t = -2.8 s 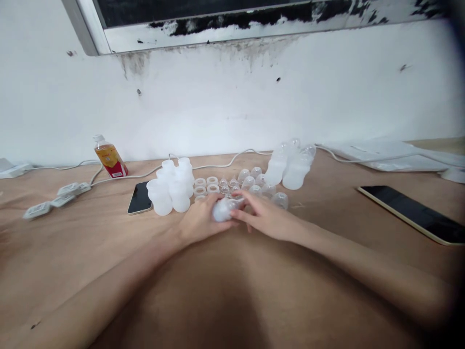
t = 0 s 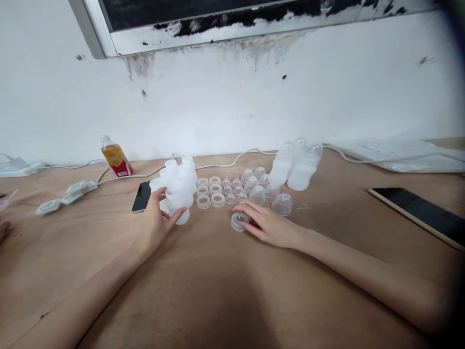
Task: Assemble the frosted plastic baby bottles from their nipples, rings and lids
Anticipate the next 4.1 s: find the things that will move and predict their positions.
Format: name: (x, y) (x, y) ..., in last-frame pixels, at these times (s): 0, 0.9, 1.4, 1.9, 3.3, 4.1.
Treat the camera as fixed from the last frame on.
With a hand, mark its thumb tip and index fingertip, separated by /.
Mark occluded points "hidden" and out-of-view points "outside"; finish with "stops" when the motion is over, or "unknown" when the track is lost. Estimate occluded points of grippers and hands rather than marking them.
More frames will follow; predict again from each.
translucent screw ring: (238, 222) (223, 216) (222, 211) stops
clear silicone nipple: (242, 218) (242, 202) (237, 206) stops
left hand: (183, 207)/(167, 188) (226, 221)/(225, 206) (222, 217)/(224, 209) (135, 131)/(137, 120) (165, 203)/(172, 174) (169, 201)/(176, 173)
right hand: (243, 222)/(231, 214) (239, 203)/(238, 200) (236, 211)/(233, 201) stops

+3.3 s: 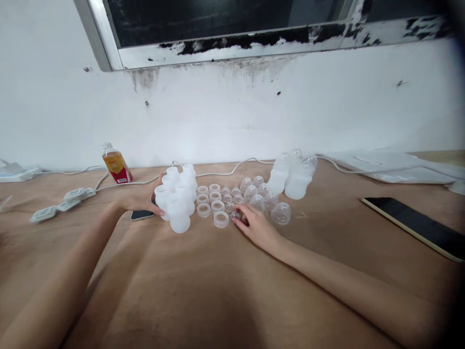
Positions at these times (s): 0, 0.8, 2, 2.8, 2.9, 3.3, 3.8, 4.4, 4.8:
frosted bottle body: (277, 179) (277, 179) (282, 155) (217, 229) (219, 228) (220, 229) (226, 229) stops
clear domed lid: (283, 161) (283, 161) (307, 138) (286, 190) (267, 208) (267, 212) stops
translucent screw ring: hidden hidden hidden (230, 222) (232, 221) (234, 223) (238, 222) stops
clear silicone nipple: hidden hidden hidden (238, 217) (240, 216) (242, 219) (246, 219) (247, 221) (248, 223)
right hand: (237, 218)/(232, 213) (238, 219)/(232, 212) (290, 145)/(287, 135) (273, 203)/(269, 186) (269, 215)/(260, 199) (260, 217)/(259, 200) (235, 220)/(234, 226) (243, 220)/(239, 220) (244, 221)/(248, 231)

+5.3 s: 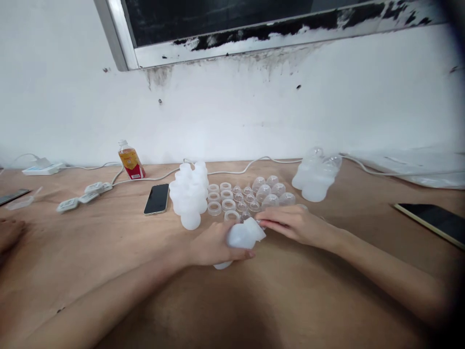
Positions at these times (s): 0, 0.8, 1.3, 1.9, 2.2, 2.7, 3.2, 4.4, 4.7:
frosted bottle body: (236, 239) (221, 248) (221, 248) (229, 255) (200, 278) (165, 215) (173, 212) stops
frosted bottle body: (315, 187) (315, 187) (315, 187) (315, 187) (315, 187) (315, 187) (315, 187) (255, 182) (256, 199)
clear domed lid: (333, 164) (333, 164) (333, 164) (333, 164) (333, 164) (333, 164) (333, 164) (298, 159) (311, 176)
translucent screw ring: (255, 230) (248, 229) (248, 229) (255, 233) (241, 248) (211, 224) (215, 220) stops
translucent screw ring: hidden hidden hidden hidden hidden hidden hidden (279, 166) (287, 183)
clear silicone nipple: (262, 225) (260, 212) (261, 216) stops
left hand: (255, 254)/(245, 233) (238, 234)/(245, 242) (237, 234)/(244, 243) (251, 250)/(253, 240) (213, 248)/(228, 286) (171, 217)/(165, 202) (177, 219)/(167, 207) (261, 200)/(256, 171) (274, 223)/(274, 194)
right hand: (264, 225)/(253, 223) (262, 216)/(256, 209) (262, 217)/(256, 208) (262, 239)/(243, 227) (261, 254)/(241, 256) (210, 229)/(209, 218) (215, 222)/(215, 206) (281, 171)/(277, 156) (296, 183)/(288, 164)

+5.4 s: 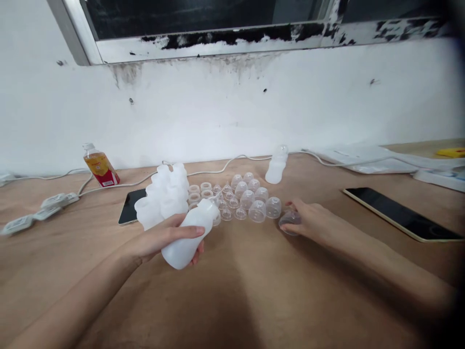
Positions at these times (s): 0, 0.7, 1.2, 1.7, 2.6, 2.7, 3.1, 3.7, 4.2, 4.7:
frosted bottle body: (186, 240) (218, 219) (215, 221) (207, 228) (139, 246) (141, 240) (145, 233) stops
clear domed lid: (290, 222) (281, 220) (274, 218) stops
translucent screw ring: (209, 209) (235, 210) (229, 213) (225, 208) (218, 247) (218, 246) (218, 246) (221, 242) (221, 235) (218, 230)
clear silicone nipple: (216, 201) (243, 205) (238, 209) (231, 201) (220, 242) (220, 241) (220, 241) (225, 238) (236, 227) (232, 221)
left hand: (208, 230)/(204, 240) (226, 234)/(215, 212) (226, 237)/(216, 216) (227, 231)/(220, 223) (152, 249)/(139, 230) (153, 245)/(143, 229) (154, 240)/(145, 226) (227, 251)/(225, 232) (225, 246)/(223, 231) (219, 237)/(221, 229)
right hand: (282, 224)/(283, 209) (234, 209)/(228, 196) (220, 222)/(218, 213) (233, 194)/(226, 191) (222, 246)/(216, 242) (221, 247)/(215, 242) (221, 246)/(215, 241) (223, 238)/(218, 236) (235, 228)/(232, 223) (231, 226)/(228, 215)

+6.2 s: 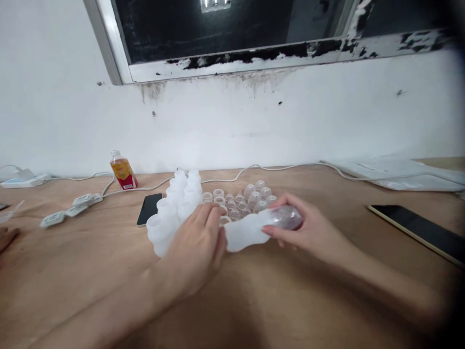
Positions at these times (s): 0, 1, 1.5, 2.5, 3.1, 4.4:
frosted bottle body: (246, 233) (205, 277) (208, 277) (233, 235) (227, 257) (185, 233)
clear domed lid: (288, 218) (287, 248) (284, 242) hidden (279, 239) (279, 239)
translucent screw ring: (270, 223) (232, 250) (236, 254) (250, 230) (257, 243) (248, 273)
clear silicone nipple: hidden (242, 240) (245, 246) (259, 227) (268, 237) (253, 269)
left hand: (219, 233)/(223, 226) (228, 276)/(227, 248) (229, 287)/(230, 250) (242, 247)/(234, 224) (249, 264)/(243, 252) (189, 238)/(185, 212)
right hand: (268, 223)/(276, 209) (278, 257)/(281, 238) (269, 239)/(265, 217) (246, 228)/(240, 229) (277, 257)/(261, 245) (253, 271)/(248, 270)

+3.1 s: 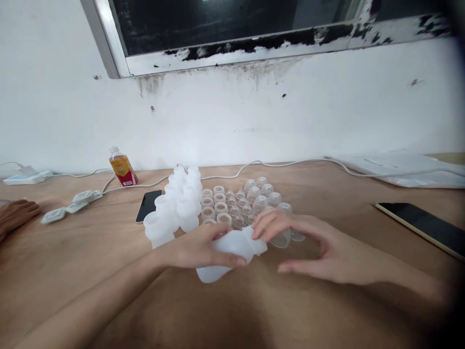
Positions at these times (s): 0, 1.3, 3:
frosted bottle body: (225, 254) (182, 230) (187, 231)
translucent screw ring: (255, 240) (247, 270) (209, 234)
clear silicone nipple: (267, 235) (252, 266) (259, 232)
left hand: (247, 262)/(241, 250) (186, 236)/(182, 209) (214, 240)/(216, 239)
right hand: (276, 256)/(259, 243) (251, 268)/(246, 268) (258, 233)/(258, 230)

